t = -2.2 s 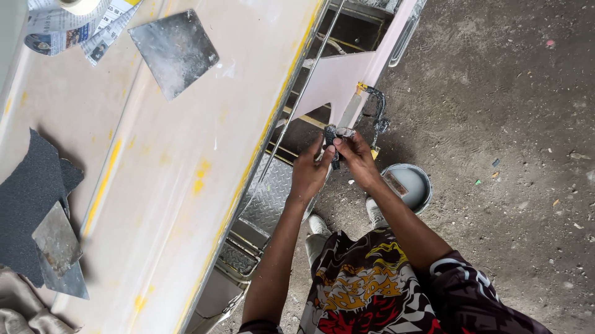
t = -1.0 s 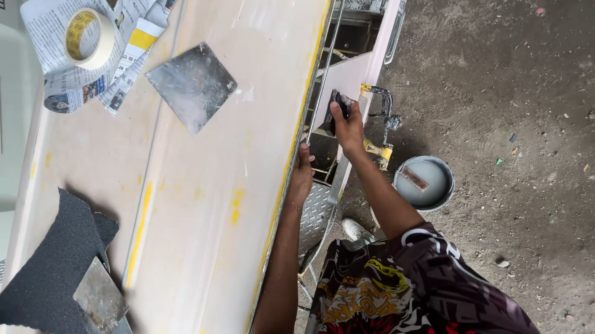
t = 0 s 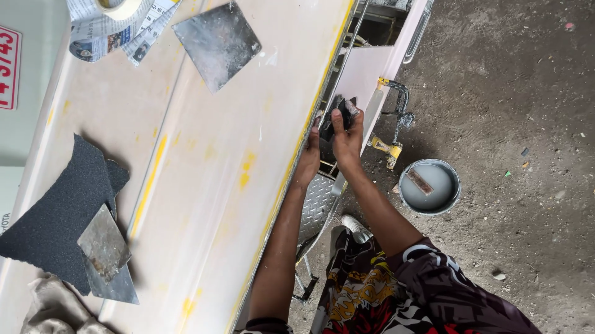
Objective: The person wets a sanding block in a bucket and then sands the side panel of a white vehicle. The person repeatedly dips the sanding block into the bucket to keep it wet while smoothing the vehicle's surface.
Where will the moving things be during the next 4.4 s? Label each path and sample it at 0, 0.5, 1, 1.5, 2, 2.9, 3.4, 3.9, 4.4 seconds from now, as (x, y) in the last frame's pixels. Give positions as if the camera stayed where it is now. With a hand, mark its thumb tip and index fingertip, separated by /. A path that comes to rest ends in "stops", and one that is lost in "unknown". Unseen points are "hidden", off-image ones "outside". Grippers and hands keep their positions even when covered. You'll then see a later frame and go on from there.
black sandpaper-wrapped sanding block: (341, 113) (346, 98) (345, 107) (339, 118) (337, 120) (342, 104) (336, 117) (336, 120) (351, 98)
right hand: (329, 115)/(339, 109) (342, 99)/(348, 101) (339, 102)/(347, 101) (335, 110)/(344, 109) (334, 110)/(342, 108) (335, 100)/(345, 94) (333, 110)/(343, 105) (334, 114)/(342, 108) (347, 94)/(354, 97)

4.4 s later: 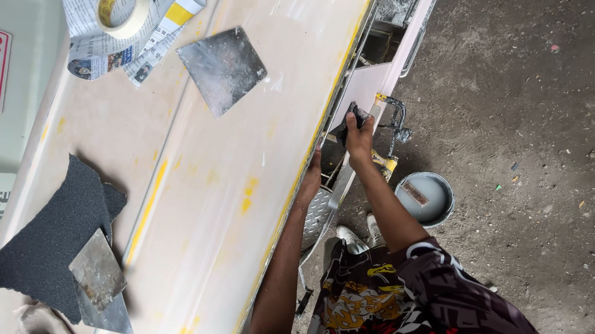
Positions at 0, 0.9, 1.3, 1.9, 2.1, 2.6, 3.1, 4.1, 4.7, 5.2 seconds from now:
black sandpaper-wrapped sanding block: (352, 119) (355, 106) (351, 115) (359, 99) (350, 121) (347, 121) (349, 125) (341, 134) (354, 121) (348, 120)
right hand: (349, 115)/(355, 117) (347, 105)/(354, 106) (342, 116)/(348, 113) (355, 92)/(361, 93) (340, 119)/(350, 113) (346, 117)/(352, 122) (341, 128)/(351, 117) (334, 141)/(349, 129) (353, 119)/(358, 118) (340, 131)/(352, 116)

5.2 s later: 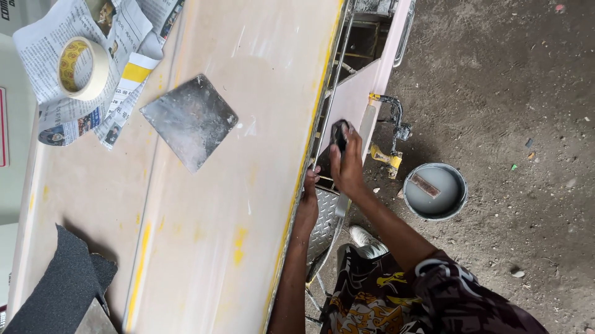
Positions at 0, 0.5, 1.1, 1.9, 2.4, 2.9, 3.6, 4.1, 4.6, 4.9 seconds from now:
black sandpaper-wrapped sanding block: (339, 135) (354, 116) (337, 138) (343, 126) (354, 115) (340, 128) (356, 95) (347, 94) (354, 84) (350, 92)
left hand: (309, 171)/(307, 165) (310, 169)/(309, 165) (309, 170)/(308, 165) (309, 173)/(313, 169) (307, 173)/(310, 170) (308, 173)/(312, 172) (316, 164)/(316, 169) (320, 162)/(318, 170) (323, 157)/(305, 159) (324, 157)/(312, 161)
right hand: (333, 148)/(344, 129) (351, 115)/(356, 109) (329, 149)/(343, 130) (339, 134)/(350, 116) (350, 116)/(356, 110) (339, 134)/(352, 118) (354, 94)/(357, 94) (350, 97)/(364, 80) (351, 97)/(362, 77) (347, 94)/(361, 76)

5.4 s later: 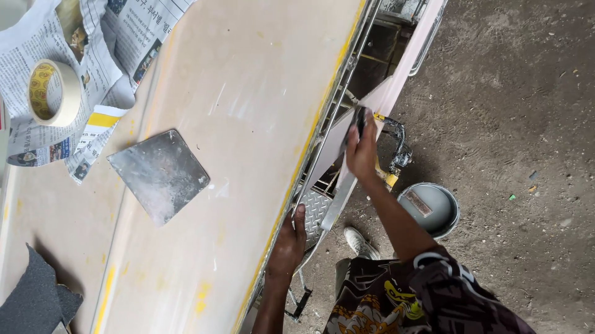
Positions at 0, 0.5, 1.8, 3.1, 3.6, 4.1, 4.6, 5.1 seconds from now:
black sandpaper-wrapped sanding block: (358, 122) (364, 113) (352, 127) (361, 106) (342, 129) (348, 115) (341, 129) (352, 102)
left hand: (303, 210)/(289, 203) (330, 230)/(317, 210) (324, 146)/(320, 143) (323, 144)/(317, 143) (323, 143)/(312, 135) (324, 141)/(317, 142) (323, 141)/(317, 148) (330, 139)/(305, 135)
right hand: (356, 127)/(371, 111) (360, 115)/(372, 107) (349, 130)/(364, 117) (352, 116)/(356, 89) (349, 134)/(344, 114) (343, 124)/(339, 100) (338, 133)/(336, 111) (354, 112)/(347, 92)

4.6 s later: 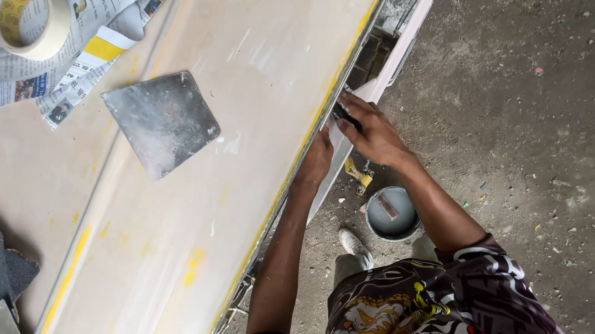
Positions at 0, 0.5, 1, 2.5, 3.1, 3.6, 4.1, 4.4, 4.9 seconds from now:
black sandpaper-wrapped sanding block: (346, 115) (356, 92) (342, 108) (363, 97) (350, 104) (344, 105) (353, 99) (352, 104) (332, 110)
left hand: (328, 126)/(319, 133) (335, 123)/(308, 120) (339, 118)/(300, 120) (338, 123)/(307, 128) (332, 133)/(314, 113) (335, 128)/(306, 114) (333, 129)/(304, 115) (336, 132)/(308, 116) (331, 125)/(308, 122)
right hand: (344, 118)/(343, 98) (358, 102)/(351, 83) (347, 113)/(336, 92) (358, 108)/(357, 84) (347, 120)/(347, 90) (348, 113)/(351, 88) (349, 107)/(342, 82) (347, 108)/(341, 84) (341, 116)/(339, 100)

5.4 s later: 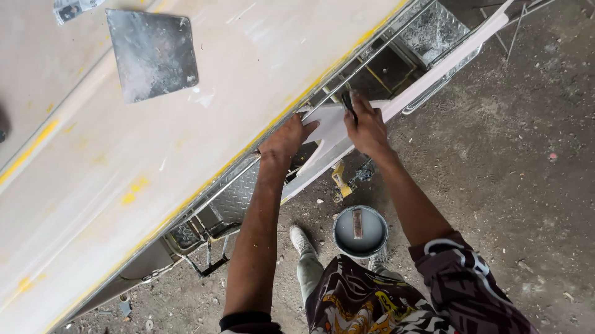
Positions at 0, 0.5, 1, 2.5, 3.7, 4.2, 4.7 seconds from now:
black sandpaper-wrapped sanding block: (349, 105) (328, 106) (348, 105) (346, 99) (328, 110) (353, 102) (325, 142)
right hand: (345, 115)/(349, 91) (332, 113)/(340, 92) (340, 112)/(345, 88) (344, 102)/(335, 80) (329, 124)/(337, 97) (347, 104)/(359, 86) (325, 153)/(345, 88)

